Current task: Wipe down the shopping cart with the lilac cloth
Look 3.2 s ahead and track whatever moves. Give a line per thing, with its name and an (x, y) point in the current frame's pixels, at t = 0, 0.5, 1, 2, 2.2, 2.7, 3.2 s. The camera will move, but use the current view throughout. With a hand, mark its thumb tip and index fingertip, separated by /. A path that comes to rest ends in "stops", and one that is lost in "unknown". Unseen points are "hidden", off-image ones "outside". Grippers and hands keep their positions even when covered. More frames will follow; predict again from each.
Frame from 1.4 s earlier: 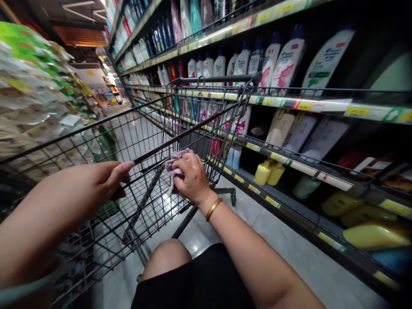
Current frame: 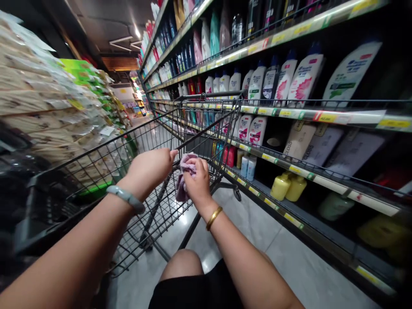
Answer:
lilac cloth: (185, 174) (179, 171) (189, 170) (189, 175) (199, 178) (205, 176) (210, 171)
black wire shopping cart: (154, 176) (154, 176) (156, 174) (161, 169) (166, 172) (168, 177) (172, 173)
right hand: (188, 171)/(185, 165) (185, 166)/(186, 160) (193, 166)/(193, 158) (195, 167)/(195, 158) (201, 175)/(200, 166) (207, 174)/(207, 167) (210, 169)/(212, 163)

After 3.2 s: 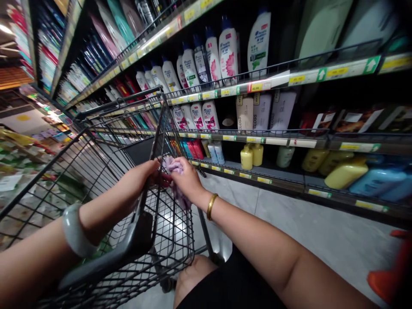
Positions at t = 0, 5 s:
lilac cloth: (174, 176) (212, 180)
right hand: (174, 174)/(173, 167) (210, 180)/(211, 171)

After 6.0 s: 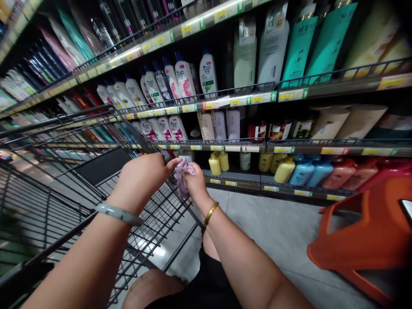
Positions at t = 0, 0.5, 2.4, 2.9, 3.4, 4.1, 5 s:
lilac cloth: (183, 176) (184, 172) (175, 180) (164, 176) (162, 170) (169, 175) (171, 168)
black wire shopping cart: (93, 185) (95, 176) (100, 174) (102, 170) (107, 160) (115, 170) (99, 177)
left hand: (181, 159)/(161, 171) (151, 173)/(140, 184) (153, 166)/(145, 173) (159, 160)/(152, 167) (159, 161)/(153, 168) (131, 181)/(125, 198) (153, 194)/(149, 193)
right hand: (181, 171)/(181, 166) (182, 169)/(184, 163) (170, 180)/(173, 174) (165, 179)/(168, 170) (165, 174)/(166, 165) (167, 175)/(170, 167) (170, 168)/(172, 159)

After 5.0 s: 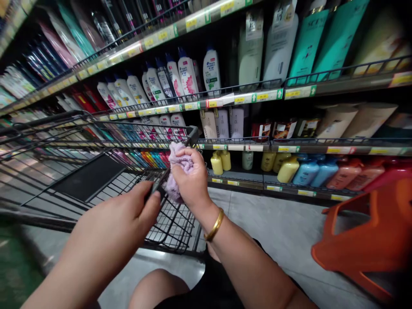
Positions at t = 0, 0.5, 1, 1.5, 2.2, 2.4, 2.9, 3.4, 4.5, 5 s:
lilac cloth: (177, 167) (179, 163) (172, 167) (172, 170) (156, 184) (162, 186) (169, 193) (172, 190) hidden (167, 186)
black wire shopping cart: (103, 176) (107, 174) (102, 182) (96, 189) (77, 192) (77, 193) (75, 193) (77, 196) (44, 222) (20, 225)
left hand: (159, 195)/(153, 193) (166, 198)/(144, 228) unknown
right hand: (176, 167)/(178, 158) (179, 169)/(177, 160) (173, 173)/(170, 163) (175, 177)/(173, 168) (155, 184)/(156, 175) (161, 185)/(161, 175) (167, 189)/(166, 181) (169, 186)/(168, 178) unknown

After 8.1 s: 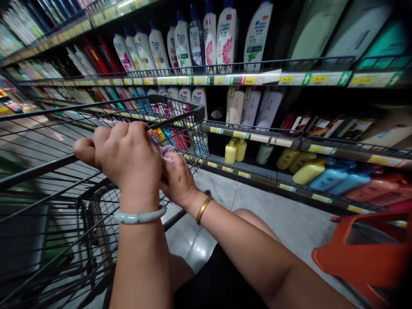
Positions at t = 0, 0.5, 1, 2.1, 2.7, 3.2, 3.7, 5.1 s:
lilac cloth: (167, 155) (166, 146) (129, 149) (178, 153) (176, 159) (176, 165) (181, 172) hidden
black wire shopping cart: hidden (66, 178) hidden (27, 191) (7, 204) outside outside outside
right hand: (164, 168)/(160, 158) (169, 154)/(168, 146) (140, 159)/(129, 154) (178, 154)/(175, 148) (178, 158)/(177, 151) (176, 166)/(176, 159) (181, 161)/(186, 157) (135, 199)/(137, 191)

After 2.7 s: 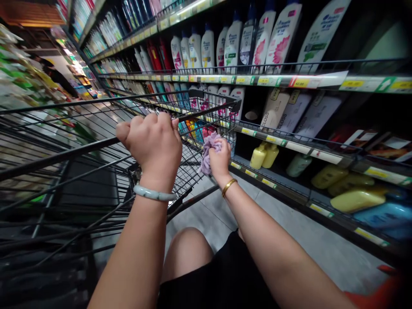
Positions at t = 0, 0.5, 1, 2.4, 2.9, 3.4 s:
lilac cloth: (209, 151) (208, 156) (211, 164) hidden hidden hidden
black wire shopping cart: (109, 159) (104, 165) (101, 163) (102, 163) (70, 175) (16, 210)
left hand: (174, 121)/(173, 131) (173, 120)/(171, 133) (172, 121)/(169, 135) (181, 116)/(173, 133) (187, 125)/(188, 135) (109, 139)/(130, 147)
right hand: (212, 150)/(212, 144) (208, 158)/(209, 151) (213, 154)/(217, 152) (173, 178)/(175, 172) unknown

